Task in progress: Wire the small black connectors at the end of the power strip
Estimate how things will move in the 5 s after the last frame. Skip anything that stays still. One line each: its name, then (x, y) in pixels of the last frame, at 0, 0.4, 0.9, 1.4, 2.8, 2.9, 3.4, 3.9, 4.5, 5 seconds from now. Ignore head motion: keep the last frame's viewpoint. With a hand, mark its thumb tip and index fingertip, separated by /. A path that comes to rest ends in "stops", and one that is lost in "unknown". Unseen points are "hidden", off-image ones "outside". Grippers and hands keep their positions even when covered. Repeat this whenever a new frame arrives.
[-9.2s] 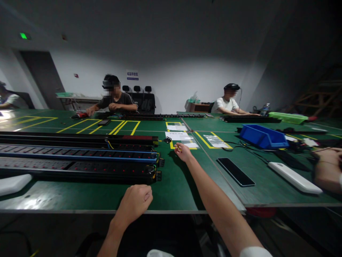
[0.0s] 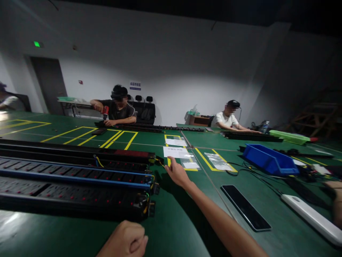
right hand: (166, 166)/(167, 158) (166, 180)/(165, 167) (165, 186)/(164, 173) (165, 186)/(163, 174) (166, 187)/(163, 175) stops

